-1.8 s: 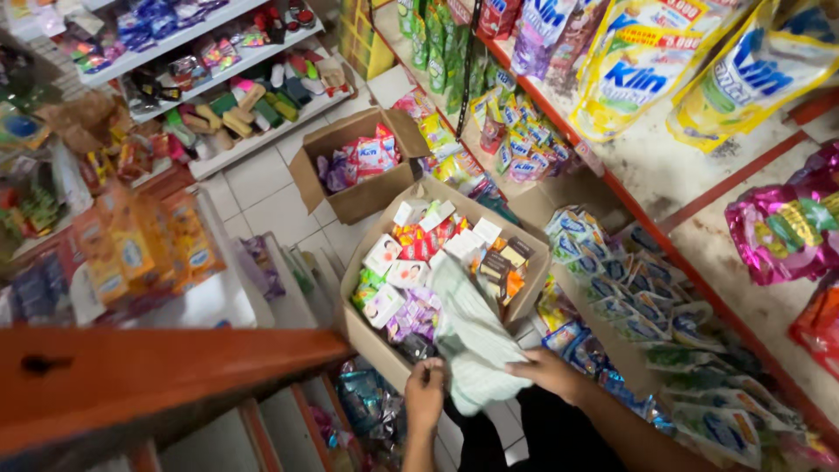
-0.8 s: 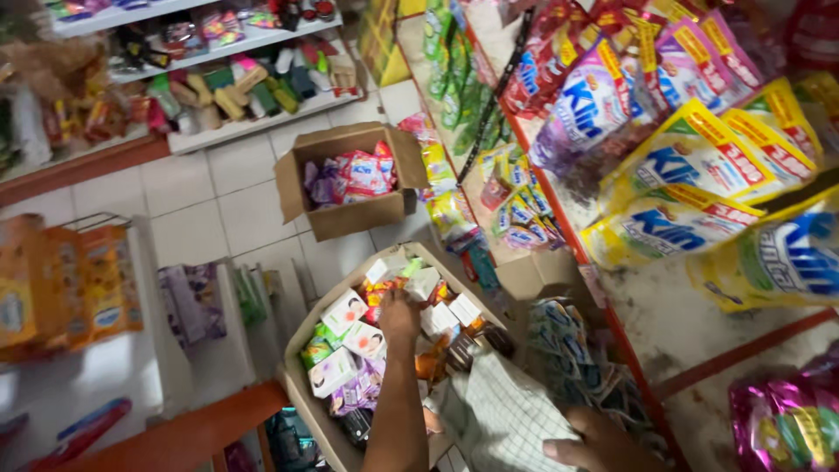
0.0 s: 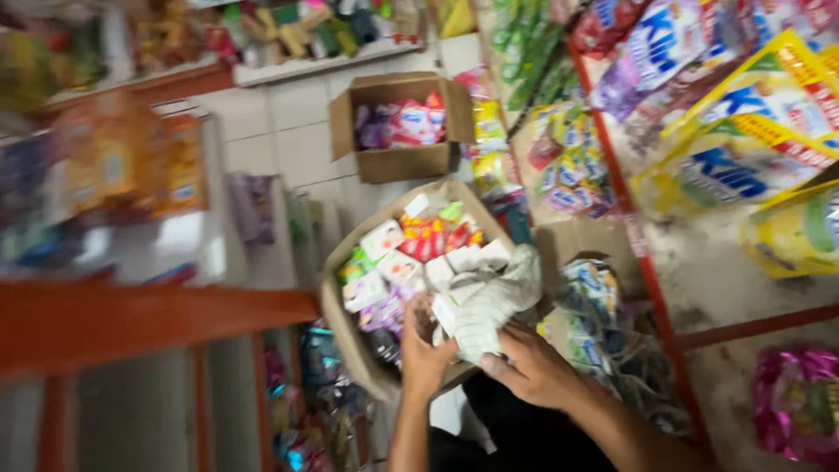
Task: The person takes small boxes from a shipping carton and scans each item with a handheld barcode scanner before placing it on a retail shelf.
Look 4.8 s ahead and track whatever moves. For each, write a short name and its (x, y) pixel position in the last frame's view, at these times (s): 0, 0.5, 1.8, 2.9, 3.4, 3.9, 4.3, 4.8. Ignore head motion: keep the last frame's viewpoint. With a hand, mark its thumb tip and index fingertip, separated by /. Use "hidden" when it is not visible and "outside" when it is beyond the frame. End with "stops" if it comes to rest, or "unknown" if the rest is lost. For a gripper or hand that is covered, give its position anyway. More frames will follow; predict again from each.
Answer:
green checked cloth: (492, 302) (424, 469) (460, 375) (423, 427) outside outside (476, 401) (494, 318)
white soap box with a face picture: (443, 315) (375, 454) (406, 362) (363, 442) outside (374, 468) (380, 418) outside
left hand: (460, 337)/(424, 298) (391, 450)/(382, 410) (389, 386)/(388, 352) (367, 443)/(386, 384) outside/(358, 470) (381, 463)/(368, 440) (374, 413)/(364, 394) outside
right hand: (489, 361)/(479, 339) outside/(409, 460) (456, 358)/(445, 353) (447, 463)/(410, 444) outside (430, 448)/(413, 446) (478, 363)/(460, 357) (446, 307)/(433, 291)

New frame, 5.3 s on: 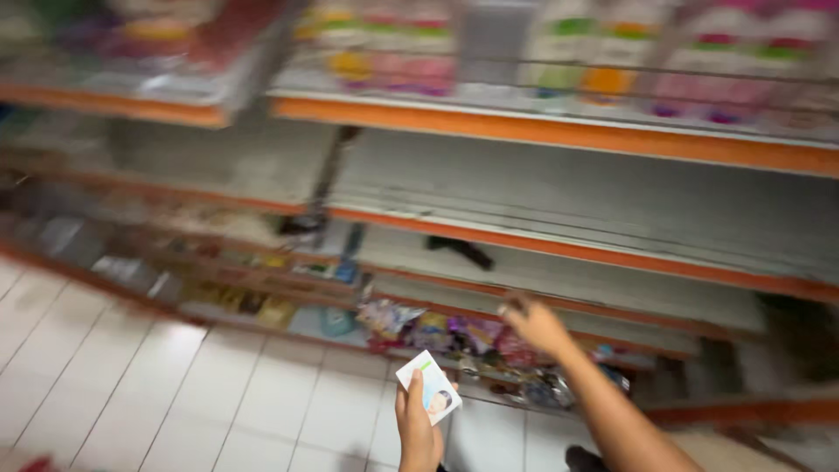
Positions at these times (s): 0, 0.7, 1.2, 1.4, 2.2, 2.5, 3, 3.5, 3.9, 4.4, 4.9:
white soap box with a face picture: (429, 387) (341, 378) (313, 335) (306, 308) (240, 292) (208, 287) (194, 289) (183, 291) (184, 296) (169, 259) (171, 253)
black handheld barcode scanner: (459, 250) (456, 243) (467, 257) (447, 290) (292, 259) (246, 243) (252, 262) (252, 272) (244, 267) (282, 284) (252, 312)
left hand: (413, 371)/(422, 361) (322, 368)/(332, 360) (291, 334)/(318, 317) (274, 309)/(298, 288) (208, 290)/(225, 273) (181, 285)/(196, 275) (172, 300)/(154, 275) (152, 300)/(151, 274) (168, 313)/(162, 283) (174, 279)/(158, 256) (175, 273)/(157, 249)
right hand: (501, 311)/(507, 296) (460, 251)/(464, 239) (479, 277)/(488, 258) (453, 313)/(460, 299) (274, 300)/(283, 284) (229, 269)/(238, 258) (239, 265)/(241, 276) (228, 288)/(238, 277) (215, 294)/(227, 275) (261, 314)/(265, 300) (226, 340)/(240, 323)

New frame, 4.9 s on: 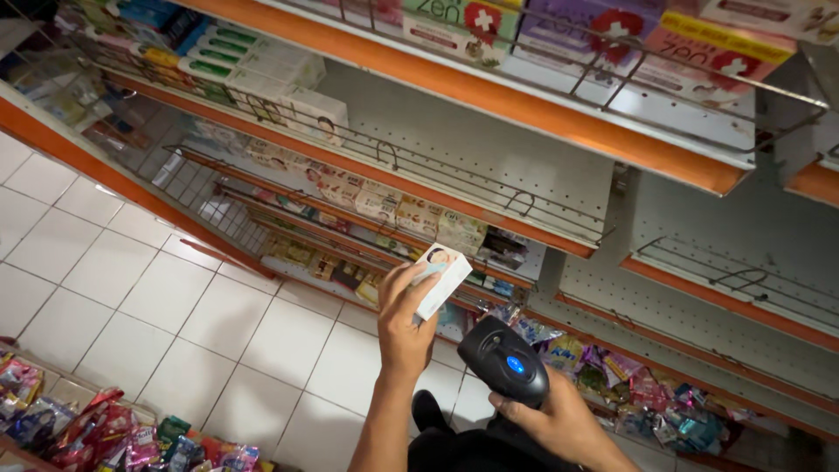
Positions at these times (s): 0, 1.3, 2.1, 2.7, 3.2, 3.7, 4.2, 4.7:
white soap box with a face picture: (439, 279) (581, 351) (635, 325) (622, 321) (427, 134) (331, 103) (316, 108) (315, 117)
black handheld barcode scanner: (506, 363) hidden hidden (670, 320) stops
left hand: (432, 302)/(433, 275) (557, 330)/(560, 316) (618, 285)/(645, 283) (647, 299)/(654, 281) (369, 184)/(371, 164) (302, 141)/(288, 104) (320, 153)/(304, 111) (323, 169)/(305, 112)
right hand: (501, 408)/(501, 380) (641, 294)/(663, 279) (646, 306)/(653, 298) (641, 344)/(601, 322) (435, 156)/(465, 132) (345, 107)/(369, 94) (330, 111)/(347, 96) (329, 129)/(341, 106)

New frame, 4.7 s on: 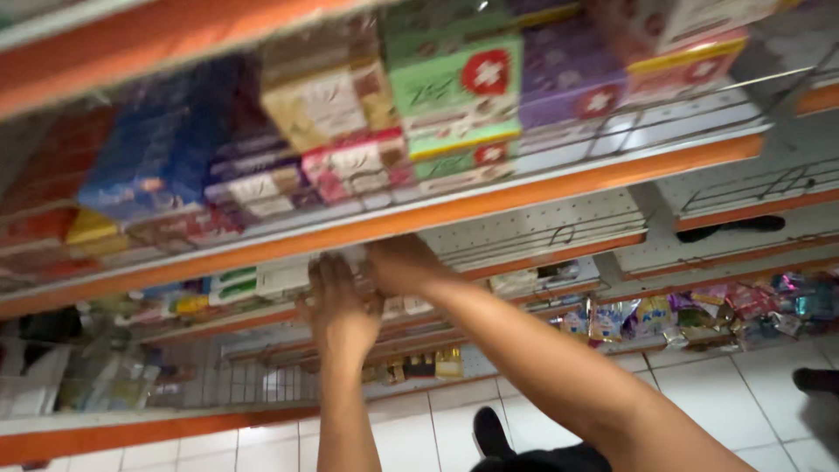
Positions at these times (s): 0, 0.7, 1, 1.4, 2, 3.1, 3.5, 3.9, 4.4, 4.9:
left hand: (377, 295)/(336, 261) (826, 465)/(821, 444) outside outside outside outside outside outside outside outside
right hand: (365, 262)/(361, 236) outside/(835, 449) outside outside outside outside outside outside outside outside

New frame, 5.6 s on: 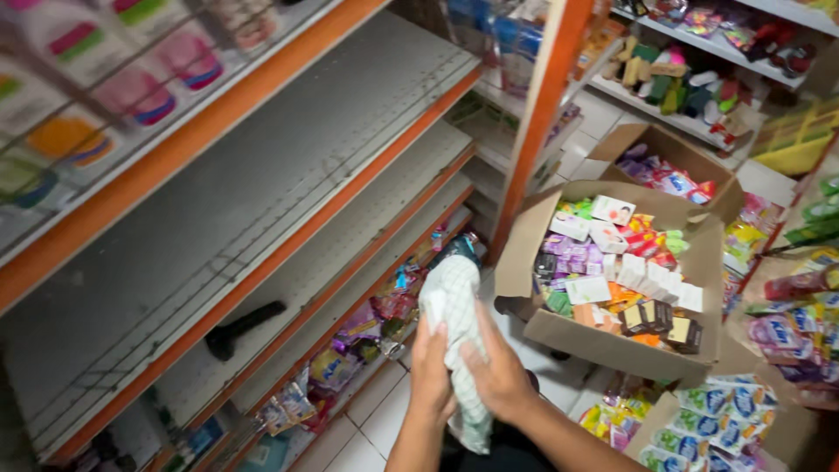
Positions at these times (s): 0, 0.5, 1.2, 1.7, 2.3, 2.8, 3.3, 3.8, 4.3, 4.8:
green checked cloth: (460, 341) (465, 381) (544, 246) (580, 234) (587, 283) hidden hidden hidden (603, 259) (603, 259)
white soap box with a face picture: (434, 309) (409, 340) (517, 241) (530, 204) (386, 333) outside outside outside (326, 384) (401, 358)
black handheld barcode scanner: (243, 329) (243, 329) (243, 329) (243, 329) (243, 329) (249, 329) (258, 319) (326, 352) (394, 342) (452, 303)
left hand: (444, 323)/(444, 295) (397, 344)/(404, 317) (510, 242)/(531, 231) (487, 211)/(513, 195) (365, 341)/(377, 316) outside outside outside (315, 341)/(337, 333) (375, 321)/(398, 306)
right hand: (467, 341)/(479, 298) (475, 330)/(459, 317) (552, 272)/(538, 248) (598, 266)/(590, 259) (564, 245)/(567, 233) (287, 324)/(281, 307) (271, 317)/(264, 296) (365, 359)/(342, 332) (433, 360)/(417, 336) (483, 324)/(465, 305)

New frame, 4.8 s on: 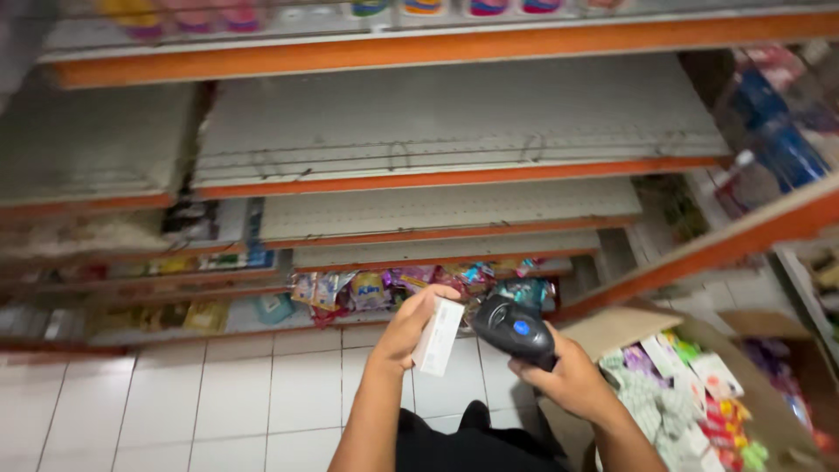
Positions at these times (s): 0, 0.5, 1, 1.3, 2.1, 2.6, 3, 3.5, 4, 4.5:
white soap box with a face picture: (439, 336) (323, 375) (200, 412) (186, 407) (158, 324) (162, 286) (126, 292) outside outside outside
black handheld barcode scanner: (515, 333) (394, 229) (342, 186) (323, 183) (327, 194) (346, 204) (333, 207) (275, 202) stops
left hand: (436, 291)/(457, 294) (290, 364)/(325, 344) (159, 426)/(188, 394) (151, 410)/(181, 383) (118, 330)/(141, 311) (128, 297)/(141, 281) (93, 300)/(108, 287) outside outside outside
right hand: (516, 367)/(513, 341) (409, 246)/(418, 224) (356, 193)/(358, 163) (334, 185)/(336, 154) (347, 190)/(349, 173) (364, 200)/(369, 185) (353, 201)/(363, 181) outside outside outside

